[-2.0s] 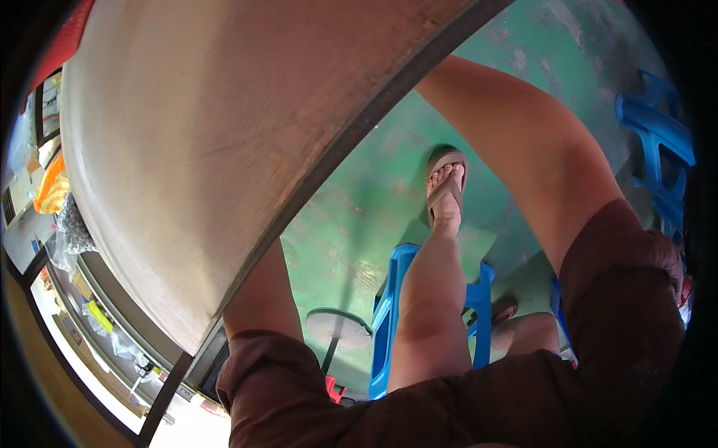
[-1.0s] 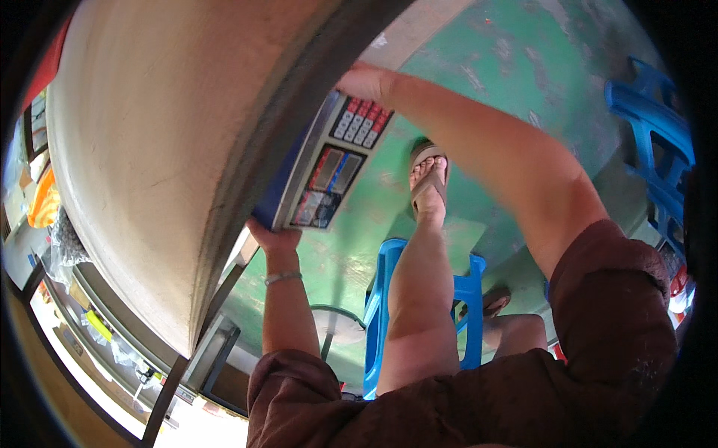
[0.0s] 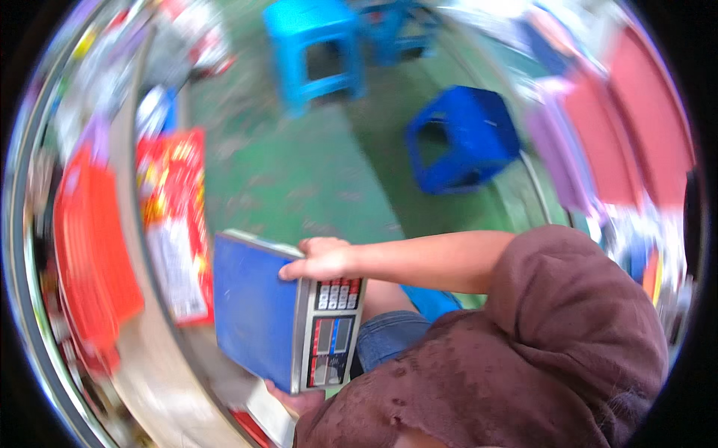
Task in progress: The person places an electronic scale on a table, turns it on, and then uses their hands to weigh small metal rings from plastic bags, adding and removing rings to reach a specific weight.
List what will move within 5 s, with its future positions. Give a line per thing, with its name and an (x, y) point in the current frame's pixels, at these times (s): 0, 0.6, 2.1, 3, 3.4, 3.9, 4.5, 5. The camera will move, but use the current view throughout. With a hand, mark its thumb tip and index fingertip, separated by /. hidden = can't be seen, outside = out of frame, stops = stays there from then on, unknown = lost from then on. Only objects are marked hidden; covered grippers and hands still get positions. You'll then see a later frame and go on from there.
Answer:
electronic scale with blue top: (286, 314) (408, 397) (604, 349) (602, 332) stops
left hand: (272, 387)/(276, 367) outside/(288, 413) (622, 306)/(607, 317) (622, 284)/(600, 295) (615, 295)/(600, 308) (613, 292)/(608, 305) unknown
right hand: (288, 274)/(307, 258) (507, 403)/(492, 352) (604, 383)/(599, 373) (615, 368)/(608, 359) (613, 370)/(607, 362) (609, 368)/(604, 360) (609, 356)/(602, 353) (606, 362)/(601, 356)

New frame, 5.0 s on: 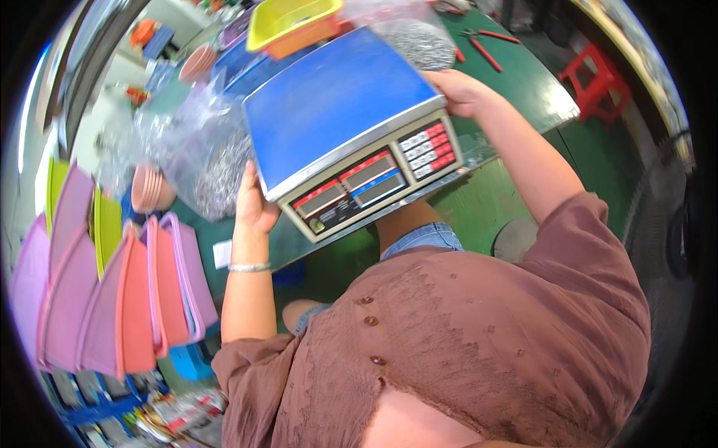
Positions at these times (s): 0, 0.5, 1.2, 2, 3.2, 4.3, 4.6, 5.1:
electronic scale with blue top: (350, 132) (357, 113) (361, 107) (360, 110) (350, 109) (319, 88) (304, 89) (286, 89)
left hand: (251, 161)/(278, 154) (290, 164)/(310, 163) (283, 153)/(300, 148) (270, 151)/(311, 155) (243, 155)/(273, 147) (246, 155)/(266, 142) (242, 159)/(260, 147) (237, 164)/(253, 152)
right hand: (416, 73)/(410, 86) (456, 72)/(444, 81) (465, 58)/(449, 64) (454, 64)/(443, 71) (429, 80)/(409, 65) (395, 48)/(383, 48) (385, 47)/(365, 44) (370, 42)/(357, 44)

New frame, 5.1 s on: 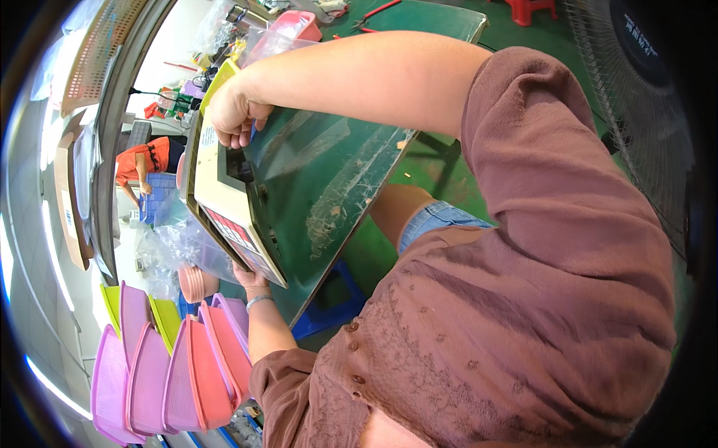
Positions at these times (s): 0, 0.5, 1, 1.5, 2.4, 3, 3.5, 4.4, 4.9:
electronic scale with blue top: (224, 193) (241, 187) (239, 188) (256, 189) (269, 192) (273, 183) (274, 190) (283, 175) (280, 169)
left hand: (235, 251)/(243, 238) (231, 248)/(242, 233) (231, 249)/(241, 233) (228, 250)/(244, 233) (243, 251)/(245, 225) (251, 254)/(251, 228) (261, 250)/(264, 229) (278, 229)/(272, 210) (278, 227)/(274, 206)
right hand: (231, 144)/(226, 149) (234, 135)/(241, 140) (235, 143)/(230, 147) (250, 166)/(246, 142) (298, 49)/(299, 85) (318, 41)/(320, 71) (326, 80)/(316, 98) (345, 76)/(333, 100) (340, 78)/(335, 95)

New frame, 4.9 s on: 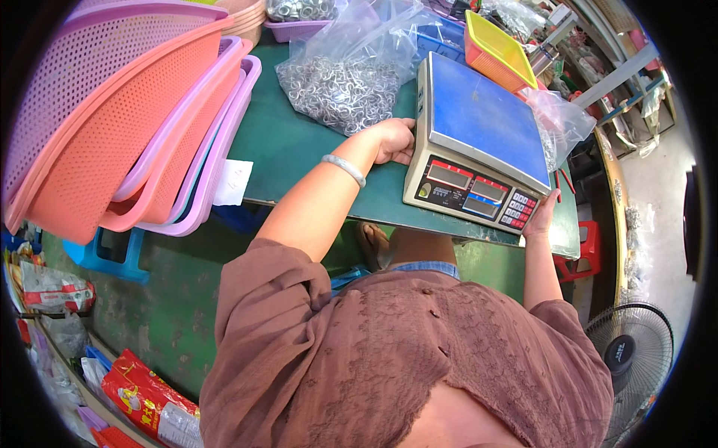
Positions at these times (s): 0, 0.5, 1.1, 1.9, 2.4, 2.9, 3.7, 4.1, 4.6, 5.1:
large clear plastic bag of metal rings: (342, 78) (342, 78) (342, 78) (346, 75) (350, 88) (357, 85) (337, 82) stops
left hand: (416, 146)/(429, 132) (414, 145)/(425, 133) (381, 144)/(390, 128) (334, 26)/(323, 26) (326, 57)/(321, 58) (329, 68)/(326, 54) (311, 136)/(312, 119) (332, 155)/(334, 141) (321, 170)/(326, 162) (365, 115)/(399, 119)
right hand: (557, 191)/(533, 177) (555, 190)/(530, 178) (547, 192)/(526, 180) (545, 92)/(536, 82) (341, 60)/(335, 59) (322, 86)/(319, 85) (327, 62)/(326, 56) (341, 33)/(337, 38) (329, 41)/(327, 39) (413, 40)/(405, 28)

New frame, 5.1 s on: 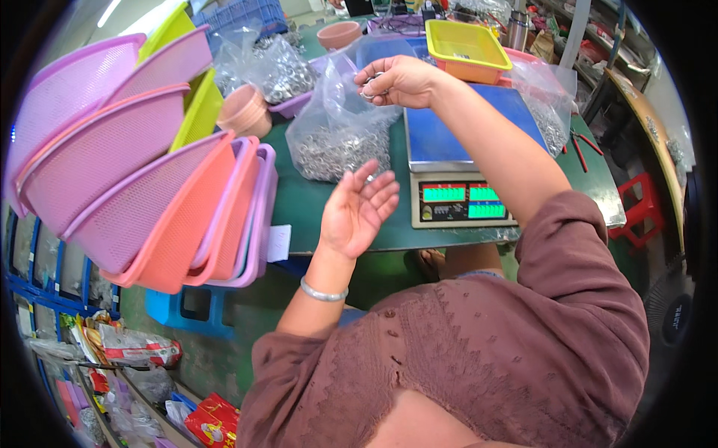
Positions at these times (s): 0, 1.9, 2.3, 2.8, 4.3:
handful of small metal rings: (371, 85) (334, 230) (332, 232) stops
left hand: (347, 174)/(376, 165) (317, 227)/(335, 199) (318, 229)/(336, 201) (316, 233)/(338, 202) (318, 218)/(336, 202)
right hand: (363, 94)/(356, 86) (357, 211)/(347, 203) (349, 218)/(350, 210) (341, 214)/(335, 205) (338, 222)/(337, 219)

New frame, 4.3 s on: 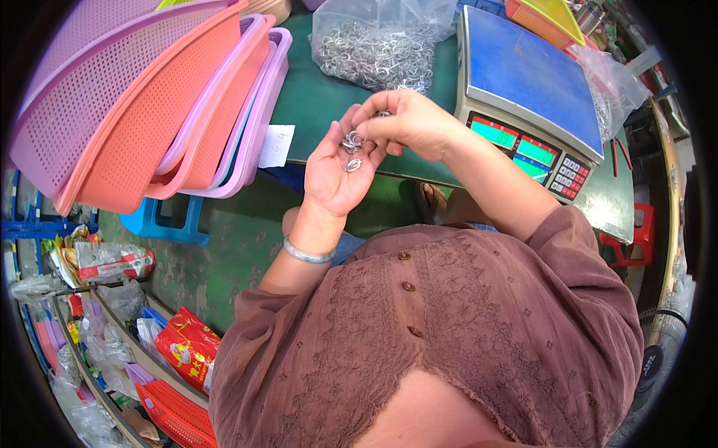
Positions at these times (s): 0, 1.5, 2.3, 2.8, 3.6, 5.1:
left hand: (337, 122)/(365, 106) (328, 119)/(351, 109) (339, 121)/(358, 117) (349, 122)/(365, 119) stops
right hand: (365, 130)/(363, 126) (350, 146)/(340, 133) (383, 36)/(380, 33) (394, 30)/(388, 27) (379, 28)/(376, 25) (371, 34)/(369, 26)

